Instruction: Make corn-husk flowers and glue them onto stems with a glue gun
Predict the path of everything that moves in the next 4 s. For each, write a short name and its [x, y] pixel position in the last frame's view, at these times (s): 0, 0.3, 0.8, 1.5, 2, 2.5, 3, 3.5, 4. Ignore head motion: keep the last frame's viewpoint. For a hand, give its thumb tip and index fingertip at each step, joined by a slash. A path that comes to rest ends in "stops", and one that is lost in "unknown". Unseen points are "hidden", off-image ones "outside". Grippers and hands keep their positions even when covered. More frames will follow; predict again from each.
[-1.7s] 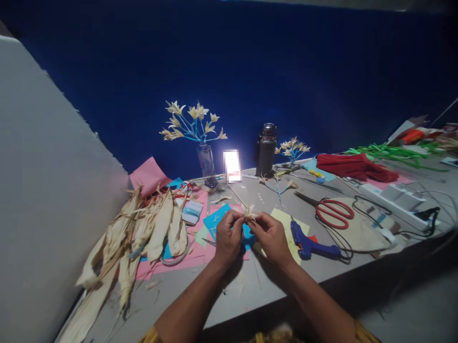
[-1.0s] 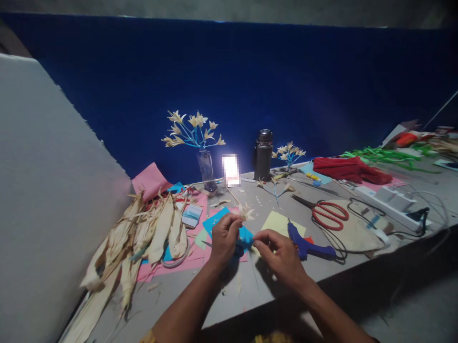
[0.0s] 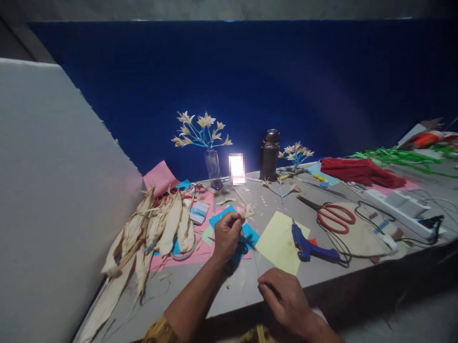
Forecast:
corn-husk flower: [245, 212] [240, 208] [242, 211] [231, 205] [233, 208] [245, 216] [250, 221] [242, 214] [231, 206]
thin wire stem: [255, 265] [255, 264] [248, 243] [252, 229] [256, 220] [260, 210] [255, 206] [256, 207] [249, 240]
left hand: [244, 219]/[242, 223] [241, 215]/[239, 220] [245, 217]/[243, 220] [237, 213]/[235, 213] [240, 215]/[235, 215] [248, 221]/[244, 222] [255, 228]/[253, 229] [246, 221]/[242, 224] [234, 212]/[233, 215]
right hand: [266, 284]/[261, 288] [265, 286]/[259, 291] [257, 260]/[255, 262] [261, 253]/[258, 248] [270, 252]/[263, 248] [258, 227]/[256, 228] [256, 224]/[256, 228] [257, 224]/[254, 221] [254, 241]/[249, 248]

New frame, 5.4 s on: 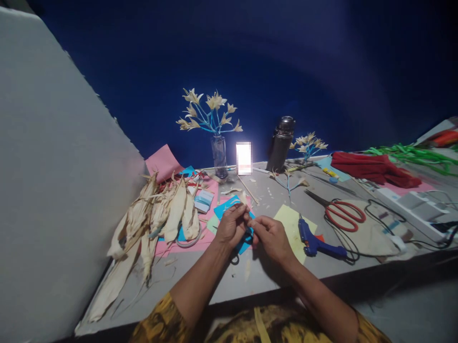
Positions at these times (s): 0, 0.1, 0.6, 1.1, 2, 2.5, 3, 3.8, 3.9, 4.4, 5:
corn-husk flower: [243, 199] [243, 199] [245, 201] [245, 201] [262, 221] [267, 222] [254, 235] [258, 245] [259, 244] [263, 250] [264, 247]
thin wire stem: [248, 218] [248, 218] [250, 217] [250, 216] hidden hidden hidden [273, 234] [274, 243] [262, 244] hidden
left hand: [249, 206]/[244, 208] [249, 207]/[245, 209] [250, 208]/[247, 209] [251, 208]/[247, 209] [264, 226]/[264, 229] [263, 245]/[266, 245] [261, 239]/[260, 241] [258, 247]/[252, 248] [257, 247]/[253, 247] [260, 248]/[257, 248] [263, 247]/[259, 252]
right hand: [251, 221]/[253, 236] [251, 222]/[253, 236] [252, 221]/[255, 235] [251, 217]/[254, 233] [263, 230]/[258, 232] [261, 248]/[260, 258] [257, 249]/[252, 257] [285, 236]/[277, 236] [291, 243]/[281, 243] [276, 250]/[268, 248] [278, 249]/[275, 254]

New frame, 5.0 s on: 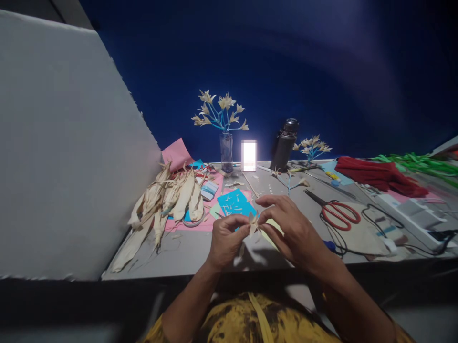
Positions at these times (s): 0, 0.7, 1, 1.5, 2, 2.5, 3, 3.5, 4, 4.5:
corn-husk flower: [254, 224] [257, 224] [257, 224] [258, 223] [259, 221] [255, 215] [250, 210] [252, 210] [247, 199] [247, 204]
thin wire stem: hidden hidden hidden hidden hidden hidden [253, 232] [254, 229] [252, 221] [252, 225]
left hand: [254, 225]/[251, 229] [257, 225]/[254, 229] [258, 225]/[255, 228] [260, 224]/[256, 228] [262, 223]/[258, 226] [261, 220]/[257, 220] [254, 214]/[251, 216] [260, 225]/[259, 226] [256, 221]/[257, 224] [256, 220]/[255, 224]
right hand: [264, 224]/[261, 226] [269, 222]/[263, 223] [267, 224]/[264, 223] [266, 222]/[263, 226] [267, 220]/[263, 220] [267, 219]/[262, 221] [260, 235]/[256, 235] [259, 233]/[257, 241] [261, 234]/[257, 239] [258, 236]/[256, 246]

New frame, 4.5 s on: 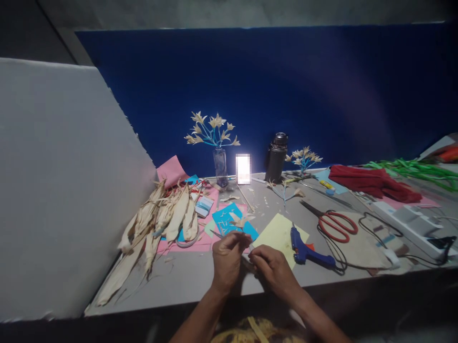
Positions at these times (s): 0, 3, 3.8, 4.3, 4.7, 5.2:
corn-husk flower: [240, 221] [244, 194] [221, 184] [223, 191] [232, 196] [230, 194]
thin wire stem: [246, 244] [248, 223] [226, 205] [224, 207] [230, 212] [237, 216]
right hand: [254, 256]/[252, 267] [257, 237]/[254, 244] [247, 267]/[243, 270] [244, 273]/[240, 277] [243, 274]/[240, 278] [240, 235]/[239, 240]

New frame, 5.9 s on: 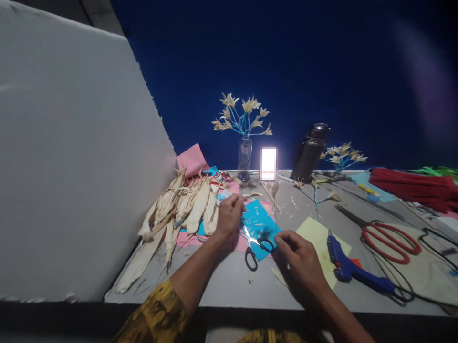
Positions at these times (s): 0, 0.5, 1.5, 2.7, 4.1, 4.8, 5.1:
small black-handled scissors: [253, 246] [253, 246] [253, 246] [253, 246] [259, 272] [239, 287] [243, 282]
light blue ribbon roll: [223, 197] [229, 197] [248, 210] [251, 204] [258, 205] stops
left hand: [244, 199]/[247, 204] [230, 200]/[226, 195] [247, 202]/[242, 202] [217, 248]/[216, 245] [216, 268]/[212, 275] [223, 262]/[219, 271] [230, 259]/[227, 269]
right hand: [276, 238]/[275, 247] [283, 238]/[281, 243] [259, 213]/[259, 217] [256, 204]/[260, 205] [258, 288]/[261, 299] [241, 286]/[240, 317] [247, 280]/[242, 313]

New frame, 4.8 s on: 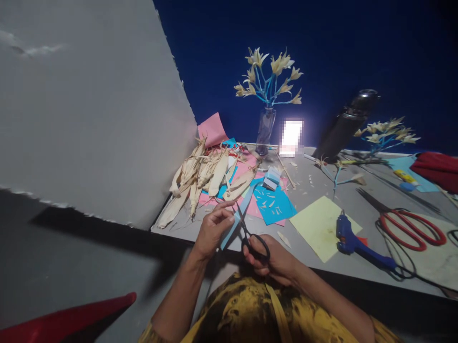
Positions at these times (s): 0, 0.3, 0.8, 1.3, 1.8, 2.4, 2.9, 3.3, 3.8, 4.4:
small black-handled scissors: [248, 236] [252, 234] [260, 232] [260, 228] [283, 202] [263, 217] [269, 221] stops
short light blue ribbon strip: hidden hidden hidden hidden [239, 234] [227, 216] [254, 225] [268, 194] [269, 191] [270, 191]
left hand: [236, 218]/[232, 224] [242, 216]/[239, 223] [248, 213]/[245, 218] [250, 213]/[245, 217] [250, 217]/[244, 224] [231, 204]/[229, 208] [261, 211]/[254, 217] [278, 180]/[271, 185] stops
right hand: [250, 236]/[246, 256] [255, 233]/[248, 254] [263, 231]/[253, 252] [261, 232]/[258, 249] [276, 211]/[267, 229] [265, 228]/[273, 223] [285, 196]/[286, 199] [291, 187]/[290, 192] [299, 189]/[298, 196] [282, 195]/[284, 202]

